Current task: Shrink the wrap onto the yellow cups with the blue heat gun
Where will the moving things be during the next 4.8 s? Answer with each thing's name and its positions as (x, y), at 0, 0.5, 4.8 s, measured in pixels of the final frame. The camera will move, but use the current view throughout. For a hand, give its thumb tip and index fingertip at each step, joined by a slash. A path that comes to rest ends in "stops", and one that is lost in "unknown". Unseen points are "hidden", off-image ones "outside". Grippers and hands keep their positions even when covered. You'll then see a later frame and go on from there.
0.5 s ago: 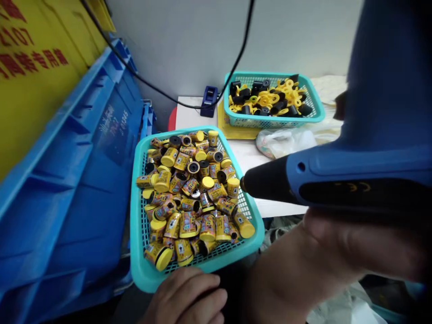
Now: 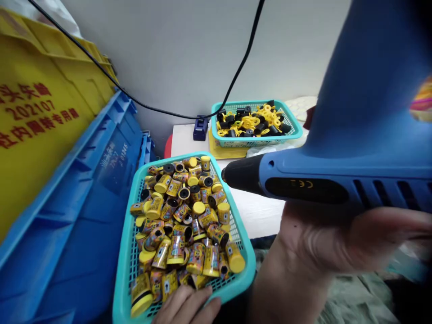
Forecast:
blue heat gun: hidden (338, 152) (336, 166)
teal basket of wrapped yellow cups: (188, 240) (185, 254) (185, 254)

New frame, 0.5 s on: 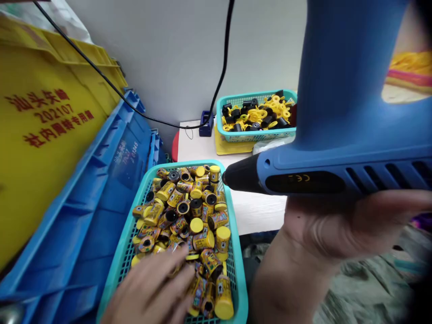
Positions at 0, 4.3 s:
blue heat gun: (341, 140) (347, 157)
left hand: (185, 258)/(194, 237) (204, 249)/(207, 227)
right hand: outside (394, 194)/(319, 145)

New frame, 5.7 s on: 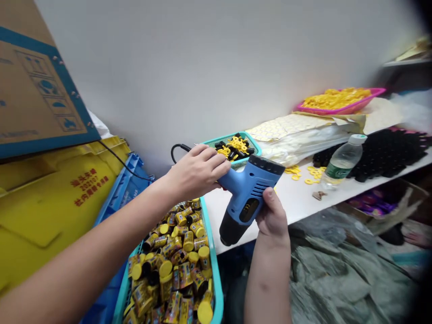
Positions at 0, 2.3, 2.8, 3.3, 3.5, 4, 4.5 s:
blue heat gun: (243, 191) (224, 199) stops
grey-green woven sack: (341, 283) outside outside outside outside outside outside
small wrapped yellow cup: hidden hidden hidden hidden hidden (277, 286) outside
left hand: (221, 182)/(226, 169) outside outside outside outside outside outside

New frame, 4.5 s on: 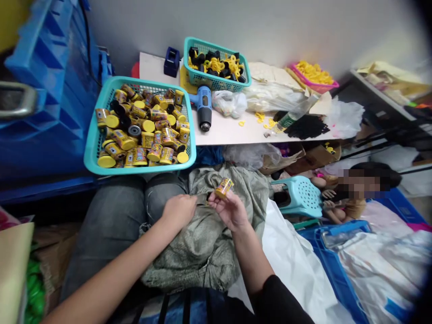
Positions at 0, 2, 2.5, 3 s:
grey-green woven sack: (206, 234) hidden (229, 223) (207, 237)

